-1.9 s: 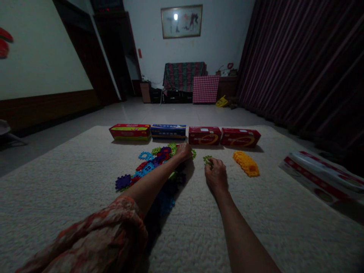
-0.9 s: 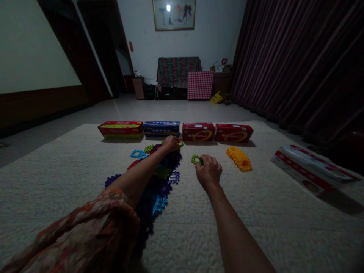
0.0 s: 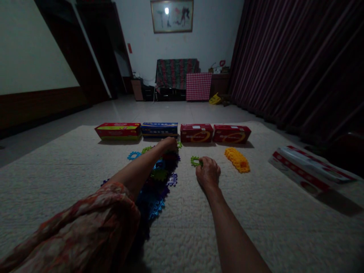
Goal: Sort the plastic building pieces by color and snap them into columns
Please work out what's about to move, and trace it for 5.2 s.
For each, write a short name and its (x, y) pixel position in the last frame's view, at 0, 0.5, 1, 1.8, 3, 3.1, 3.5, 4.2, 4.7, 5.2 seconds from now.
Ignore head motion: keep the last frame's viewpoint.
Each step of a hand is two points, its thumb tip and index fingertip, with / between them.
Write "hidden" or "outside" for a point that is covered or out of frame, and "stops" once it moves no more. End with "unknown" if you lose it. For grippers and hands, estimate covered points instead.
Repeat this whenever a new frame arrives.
green toothed building piece: (179, 145) (193, 151) (192, 156) stops
solid green square piece: hidden hidden hidden (160, 173) (160, 173) (160, 173) (160, 171) (198, 163) (203, 169) (203, 169)
left hand: (173, 152)/(176, 150) (185, 154)/(191, 152) (191, 147)/(198, 147) (188, 165)/(195, 157) (151, 168)/(151, 160) (150, 168)/(151, 160) (154, 171)/(157, 166) (155, 171)/(156, 170) (154, 167)/(156, 167) (153, 159)/(156, 159)
right hand: (201, 166)/(199, 160) (204, 166)/(201, 162) (203, 164)/(201, 156) (198, 165)/(197, 161) (169, 180)/(163, 180) (169, 179)/(164, 180) (170, 174)/(166, 170) (196, 164)/(195, 155) (168, 177)/(162, 172) (164, 174)/(164, 160)

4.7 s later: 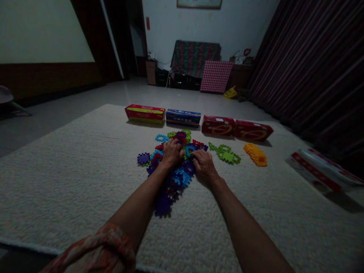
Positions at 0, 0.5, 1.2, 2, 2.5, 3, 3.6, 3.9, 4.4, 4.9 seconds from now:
green toothed building piece: hidden (187, 146) (196, 149) (214, 151) hidden hidden hidden hidden hidden hidden
green toothed square piece: hidden hidden hidden hidden hidden hidden (193, 154) (192, 156) (221, 150) hidden
solid purple square piece: (144, 159) (144, 159) (144, 159) hidden hidden hidden (189, 155) hidden hidden hidden
left hand: (181, 150)/(182, 150) (182, 143)/(184, 143) (190, 146)/(190, 147) (160, 141)/(162, 139) unknown
right hand: (194, 160)/(189, 155) (193, 157)/(194, 145) (198, 155)/(198, 144) (208, 156)/(205, 151) (200, 162)/(196, 156) (202, 162)/(197, 157) (194, 158)/(195, 153) (198, 157)/(197, 154) (226, 151)/(225, 148) (205, 152)/(200, 148)

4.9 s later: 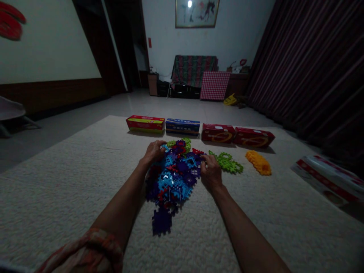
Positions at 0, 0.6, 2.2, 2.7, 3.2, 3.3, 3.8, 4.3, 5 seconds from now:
green gear-edged piece: (171, 143) (173, 142) (221, 156) hidden hidden hidden hidden hidden hidden
green gear-edged piece: hidden hidden (187, 151) (186, 151) (186, 151) (186, 150) (190, 150) (194, 153) (196, 155)
left hand: (163, 148)/(167, 143) (173, 148)/(174, 141) (186, 167)/(191, 163) unknown
right hand: (205, 161)/(200, 157) (198, 163)/(195, 158) (223, 161)/(223, 156) (219, 161)/(215, 153) (216, 161)/(213, 157) (215, 160)/(211, 155) (196, 161)/(199, 149) (193, 161)/(196, 150) (194, 162)/(196, 152)

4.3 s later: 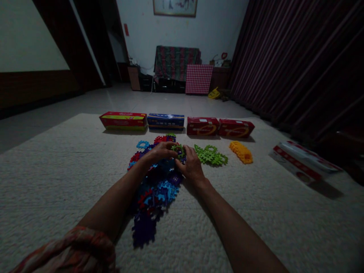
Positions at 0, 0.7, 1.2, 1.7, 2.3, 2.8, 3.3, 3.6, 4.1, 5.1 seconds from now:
green gear-edged piece: (178, 149) (181, 150) (208, 148) hidden hidden hidden hidden hidden hidden hidden
left hand: (178, 155)/(180, 148) (181, 156)/(182, 149) (155, 140)/(159, 137) (154, 144)/(156, 140) (155, 145)/(158, 142) (155, 146)/(158, 143) (156, 145)/(158, 143) (155, 145)/(159, 144) (155, 145)/(159, 145) (152, 138)/(154, 135)
right hand: (177, 158)/(180, 146) (179, 158)/(181, 148) (205, 151)/(211, 144) (186, 148)/(184, 141) (166, 142)/(165, 139) (168, 140)/(167, 135) (174, 146)/(168, 137) (172, 144)/(168, 143) (173, 135)/(172, 136) (173, 140)/(173, 132)

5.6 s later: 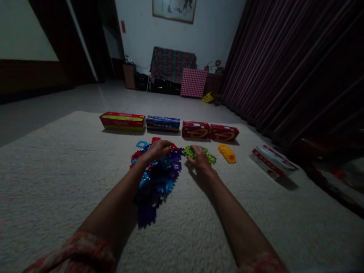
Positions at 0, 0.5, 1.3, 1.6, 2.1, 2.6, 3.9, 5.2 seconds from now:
pile of blue, purple and red pieces: (158, 176) (155, 170) (151, 163) (150, 162) (148, 163) (146, 162) (145, 169) (145, 169)
bunch of green building pieces: (202, 155) (200, 155) (203, 158) (203, 158) (203, 158) (203, 158) (203, 158) (205, 163)
left hand: (169, 148)/(173, 146) (173, 178)/(177, 173) (166, 182)/(169, 179) (167, 173)/(171, 169) (185, 160)/(189, 154) (178, 162)/(177, 162) (180, 153)/(184, 151) (199, 153)/(201, 151)
right hand: (189, 156)/(188, 146) (200, 160)/(202, 150) (188, 174)/(184, 172) (187, 174)/(183, 173) (188, 174)/(184, 173) (188, 173)/(183, 172) (192, 170)/(186, 168) (207, 153)/(204, 152)

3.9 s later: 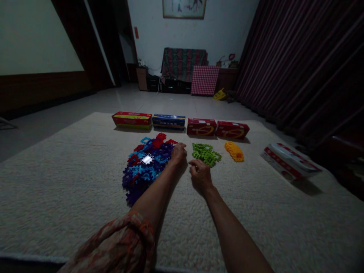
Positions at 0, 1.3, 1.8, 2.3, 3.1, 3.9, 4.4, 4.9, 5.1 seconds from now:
bunch of green building pieces: (206, 155) (208, 160) (206, 163) (207, 166) (207, 167) stops
left hand: (183, 150)/(188, 148) (203, 150)/(205, 148) (200, 148)/(204, 146) (199, 147)/(202, 145) (204, 152)/(205, 145) (202, 150)/(205, 145) (202, 150)/(205, 145) (199, 146)/(201, 143) (198, 146)/(201, 142)
right hand: (194, 167)/(188, 164) (211, 150)/(208, 149) (212, 149)/(210, 149) (213, 149)/(213, 150) (213, 154)/(208, 145) (208, 156)/(206, 148) (213, 148)/(211, 141) (214, 149)/(210, 144) (210, 153)/(207, 151)

